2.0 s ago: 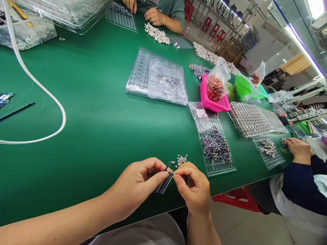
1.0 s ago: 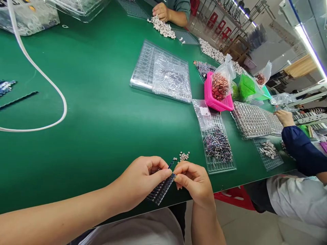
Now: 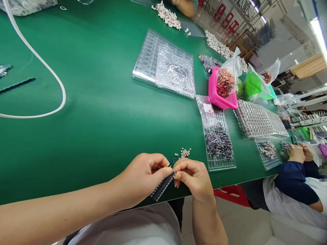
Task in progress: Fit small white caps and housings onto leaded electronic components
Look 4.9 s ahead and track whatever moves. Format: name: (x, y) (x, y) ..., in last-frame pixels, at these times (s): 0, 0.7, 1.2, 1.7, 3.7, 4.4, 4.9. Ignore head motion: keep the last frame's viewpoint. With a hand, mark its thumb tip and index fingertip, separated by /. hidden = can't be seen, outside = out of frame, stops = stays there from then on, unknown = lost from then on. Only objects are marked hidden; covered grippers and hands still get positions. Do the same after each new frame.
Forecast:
dark blue strip with row of leaded components: (163, 185) (163, 185) (165, 180) (168, 174) (168, 171) (163, 160) (162, 159)
left hand: (174, 169)/(168, 179) (175, 169)/(168, 180) (177, 165)/(171, 173) (175, 168)/(176, 169) (176, 162)/(167, 169) (171, 148)/(164, 154) (170, 148)/(163, 155)
right hand: (173, 174)/(173, 175) (172, 173)/(173, 175) (178, 168)/(176, 169) (179, 166)/(178, 167) (230, 146)/(225, 142) (183, 158)/(177, 158) (180, 156)/(176, 160)

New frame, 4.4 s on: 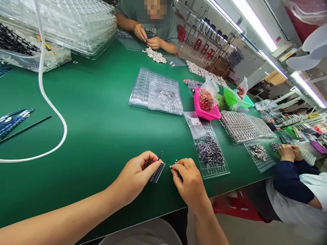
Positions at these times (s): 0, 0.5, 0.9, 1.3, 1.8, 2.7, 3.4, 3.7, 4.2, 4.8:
dark blue strip with row of leaded components: (157, 171) (157, 170) (157, 170) (157, 171) (166, 177) (168, 180) (167, 179) (163, 183) (165, 180) (164, 180)
small leaded electronic component: hidden hidden hidden hidden (169, 172) (171, 177) (170, 179) (171, 182) (170, 180) (169, 177)
left hand: (163, 160)/(158, 166) (163, 159)/(158, 167) (162, 159)/(158, 167) (162, 160)/(157, 167) (168, 173)/(164, 179) (170, 174)/(165, 181) (167, 177)/(167, 184) (167, 182)/(169, 188) (167, 178)/(167, 185) (167, 178)/(167, 184)
right hand: (176, 169)/(171, 169) (174, 167)/(171, 171) (174, 170)/(168, 170) (173, 166)/(170, 171) (173, 172)/(172, 171) (175, 175)/(175, 173) (176, 173)/(175, 173) (179, 173)/(177, 173) (176, 174)/(175, 172) (175, 173)/(174, 173)

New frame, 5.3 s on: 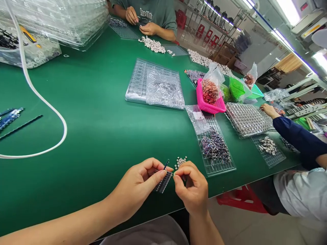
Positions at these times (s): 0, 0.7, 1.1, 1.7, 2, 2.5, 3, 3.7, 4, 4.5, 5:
dark blue strip with row of leaded components: (164, 180) (164, 181) (164, 181) (163, 181) (163, 182) (163, 188) (162, 187) (162, 193) stops
left hand: (170, 169)/(164, 175) (170, 170)/(164, 175) (171, 169)/(164, 175) (171, 169)/(164, 175) (171, 170)/(165, 176) (171, 173)/(169, 173) (170, 173)/(166, 180) (171, 178)/(166, 189) (170, 178)/(166, 189) stops
right hand: (177, 176)/(176, 179) (175, 176)/(175, 179) (175, 176)/(174, 179) (175, 177)/(174, 180) (175, 177)/(174, 180) (176, 175)/(176, 180) (175, 177)/(176, 181) (171, 183)/(171, 183) stops

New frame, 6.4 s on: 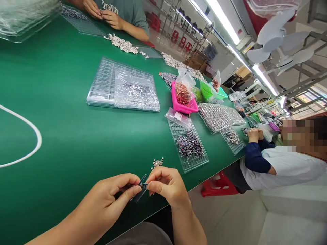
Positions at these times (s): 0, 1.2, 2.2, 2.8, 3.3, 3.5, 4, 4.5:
dark blue strip with row of leaded components: (140, 191) (134, 185) (134, 184) (137, 189) (139, 187) stops
small leaded electronic component: hidden (159, 169) hidden (145, 180) stops
left hand: (142, 185)/(138, 197) (140, 174)/(135, 184) (141, 174)/(137, 182) (140, 184)/(138, 190) (142, 181)/(138, 189) (141, 182)/(138, 189) (141, 181)/(139, 188) (142, 180)/(140, 186)
right hand: (145, 187)/(147, 186) (165, 171)/(160, 168) (156, 174)/(151, 173) (149, 177)/(146, 179) (150, 175)/(150, 176) (150, 175)/(150, 175) (149, 176)/(148, 175) (149, 176)/(146, 175)

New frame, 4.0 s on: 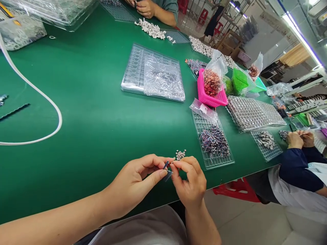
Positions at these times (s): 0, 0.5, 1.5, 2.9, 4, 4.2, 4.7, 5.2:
dark blue strip with row of leaded components: (167, 174) (166, 173) (164, 175) (165, 170) (165, 174) (163, 176) (163, 180) (162, 183)
right hand: (174, 166)/(174, 165) (174, 166)/(172, 165) (175, 167)/(174, 166) (173, 167)/(172, 167) (176, 169)/(173, 170) (176, 170)/(173, 171) (174, 170)/(174, 174) (174, 172)/(175, 176)

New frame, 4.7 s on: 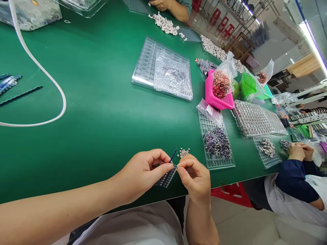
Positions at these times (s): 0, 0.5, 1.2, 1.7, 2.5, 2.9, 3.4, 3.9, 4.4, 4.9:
dark blue strip with row of leaded components: (168, 176) (167, 178) (167, 179) (165, 178) (163, 185) (162, 184) (162, 184) (162, 185) (168, 174) (173, 178)
left hand: (176, 164)/(170, 169) (176, 165)/(169, 169) (175, 165)/(169, 170) (174, 166)/(169, 173) (173, 169)/(167, 176) (172, 170)/(167, 176) (171, 170)/(166, 177) (171, 172)/(166, 178) (174, 168)/(172, 169) (176, 175)/(168, 185)
right hand: (179, 167)/(179, 172) (179, 169)/(179, 173) (178, 169)/(178, 172) (176, 170)/(177, 175) (173, 174)/(173, 174) (172, 174)/(172, 176) (172, 173)/(170, 176) (171, 173)/(170, 178) (178, 170)/(176, 172) (180, 180)/(178, 178)

